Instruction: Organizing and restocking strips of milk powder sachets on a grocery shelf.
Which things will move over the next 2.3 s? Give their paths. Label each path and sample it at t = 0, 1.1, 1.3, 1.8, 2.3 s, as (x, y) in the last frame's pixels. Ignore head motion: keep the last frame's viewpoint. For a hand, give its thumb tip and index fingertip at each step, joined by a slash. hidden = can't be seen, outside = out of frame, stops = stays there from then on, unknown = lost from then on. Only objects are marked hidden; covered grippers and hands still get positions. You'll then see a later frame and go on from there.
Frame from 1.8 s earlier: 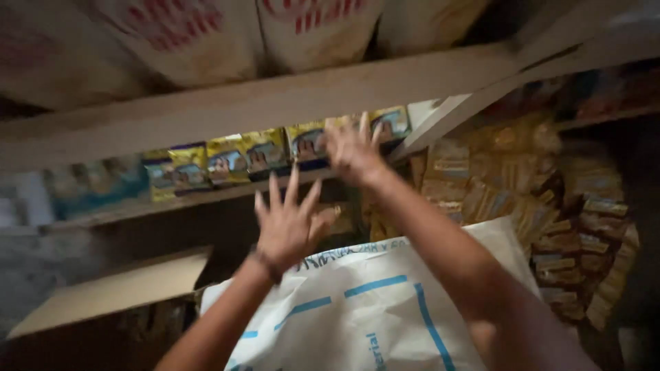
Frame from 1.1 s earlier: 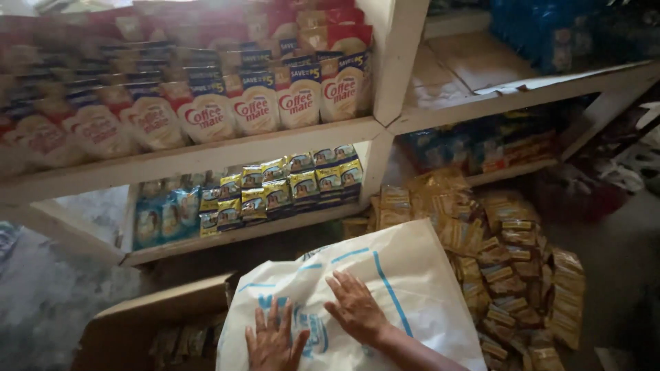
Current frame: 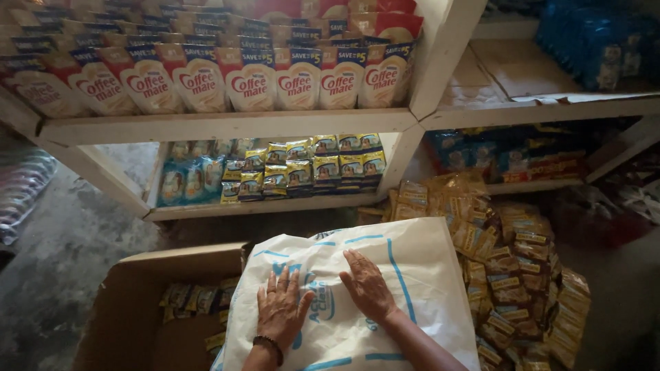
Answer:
left hand: (313, 294)/(296, 273) (314, 291)/(296, 270) (313, 290)/(295, 269) (313, 289)/(298, 269) (283, 281)/(278, 266)

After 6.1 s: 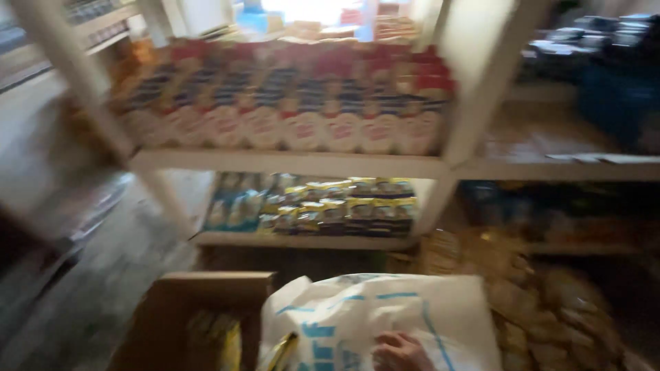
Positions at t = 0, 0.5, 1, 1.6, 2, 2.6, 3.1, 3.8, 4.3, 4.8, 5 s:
yellow Birch Tree milk sachet strip: hidden hidden (341, 292) (408, 242) (419, 207) (402, 220) (402, 228) (355, 241) (344, 206) (354, 219) (368, 225)
right hand: (386, 348)/(379, 341) (361, 335)/(358, 329) (381, 262)/(349, 265) (476, 170)/(450, 176) (484, 126)/(458, 113) (448, 143)/(433, 121) (452, 161)/(439, 138) (427, 234)/(414, 199) (381, 279)/(379, 262) (398, 262)/(392, 252) (428, 219)/(417, 210)

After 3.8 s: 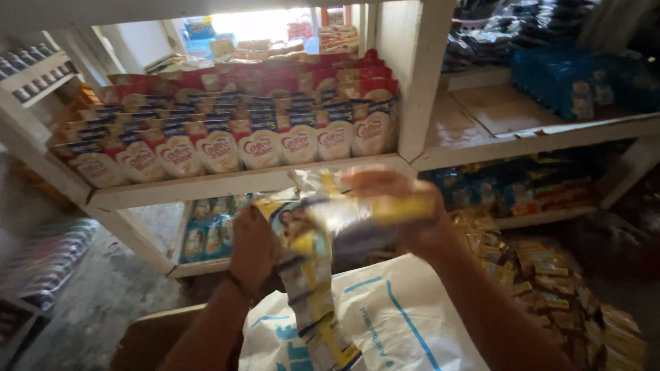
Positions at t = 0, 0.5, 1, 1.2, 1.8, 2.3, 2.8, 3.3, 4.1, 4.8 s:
yellow Birch Tree milk sachet strip: (315, 247) (298, 217) (299, 227) (309, 230) (334, 276) (335, 276) (340, 280) (340, 283) (335, 285) (327, 290)
left hand: (260, 209)/(266, 219) (254, 149)/(268, 131) (270, 148)/(286, 121) (274, 164)/(295, 133) (325, 250)/(331, 215) (307, 263)/(320, 239) (315, 260)/(311, 228) (319, 252)/(318, 238) (316, 234)/(313, 236) (310, 231)/(306, 237)
right hand: (367, 230)/(354, 200) (354, 279)/(349, 263) (366, 260)/(360, 252) (379, 215)/(369, 209) (367, 231)/(356, 232) (363, 235)/(360, 234) (362, 231)/(361, 236) (358, 234)/(361, 240) (363, 236)/(351, 230) (343, 287)/(333, 258)

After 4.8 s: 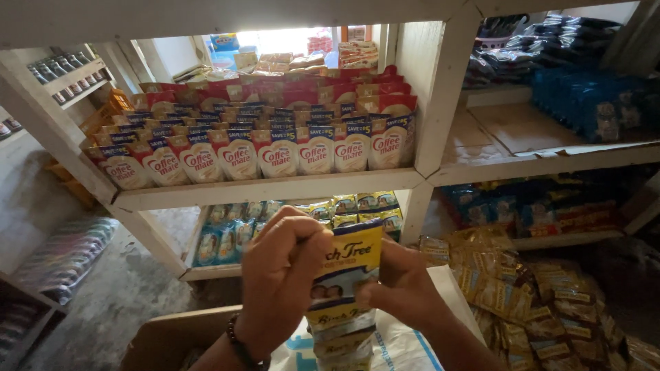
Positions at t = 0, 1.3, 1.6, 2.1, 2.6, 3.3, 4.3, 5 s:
yellow Birch Tree milk sachet strip: (343, 297) (331, 287) (329, 287) (348, 286) (346, 276) (348, 259) (356, 262) (348, 265)
left hand: (329, 238)/(325, 244) (302, 224)/(302, 230) (305, 224)/(307, 231) (328, 221)/(327, 227) (309, 218)/(312, 184) (327, 228)/(328, 220) (331, 202)/(333, 205) (319, 202)/(322, 209)
right hand: (358, 295)/(348, 266) (342, 278)/(330, 282) (352, 263)/(331, 275) (371, 267)/(357, 226) (367, 251)/(360, 228) (373, 219)/(366, 227) (370, 225)/(367, 217) (359, 250)/(356, 225)

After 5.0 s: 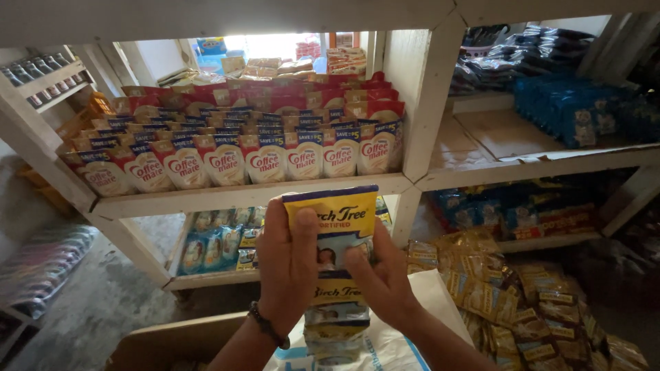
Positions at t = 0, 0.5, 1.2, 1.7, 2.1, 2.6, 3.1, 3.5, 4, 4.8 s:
yellow Birch Tree milk sachet strip: (336, 273) (350, 263) (344, 262) (339, 256) (331, 259) (316, 239) (317, 244) (322, 241) (338, 252) (355, 231)
left hand: (306, 211)/(310, 217) (326, 259)/(337, 236) (323, 291)/(336, 276) (326, 286)/(330, 260) (311, 249)/(320, 262) (290, 243)/(304, 248) (286, 239)/(308, 246) (292, 237)/(313, 245) (313, 230)/(329, 239) (338, 257)/(346, 264)
right hand: (348, 257)/(344, 232) (361, 236)/(361, 223) (347, 215)/(349, 207) (345, 221)/(347, 213) (338, 225)/(338, 210) (344, 256)/(333, 255) (333, 282)/(329, 264) (354, 269)/(335, 262) (361, 259)/(353, 228) (373, 201)/(363, 196)

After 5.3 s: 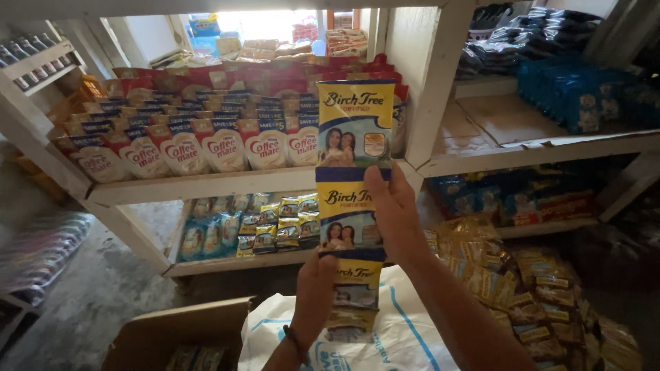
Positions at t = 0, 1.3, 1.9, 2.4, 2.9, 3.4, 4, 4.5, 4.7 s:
yellow Birch Tree milk sachet strip: (352, 211) (341, 248) (329, 245) (321, 236) (335, 233) (344, 232) (348, 232) (349, 227) (347, 233)
left hand: (330, 260)/(340, 262) (328, 235)/(335, 240) (304, 212)/(318, 217) (287, 206)/(307, 213) (318, 208)/(325, 217) (333, 249)/(342, 254) (340, 273)/(346, 275) (355, 302)/(352, 286) (358, 312)/(351, 295)
right hand: (372, 171)/(361, 167) (370, 161)/(341, 187) (348, 218)/(334, 228) (337, 247)/(329, 248) (362, 220)/(353, 234) (365, 206)/(352, 211) (369, 194)/(359, 203) (374, 181)/(361, 190) (367, 188)/(354, 196)

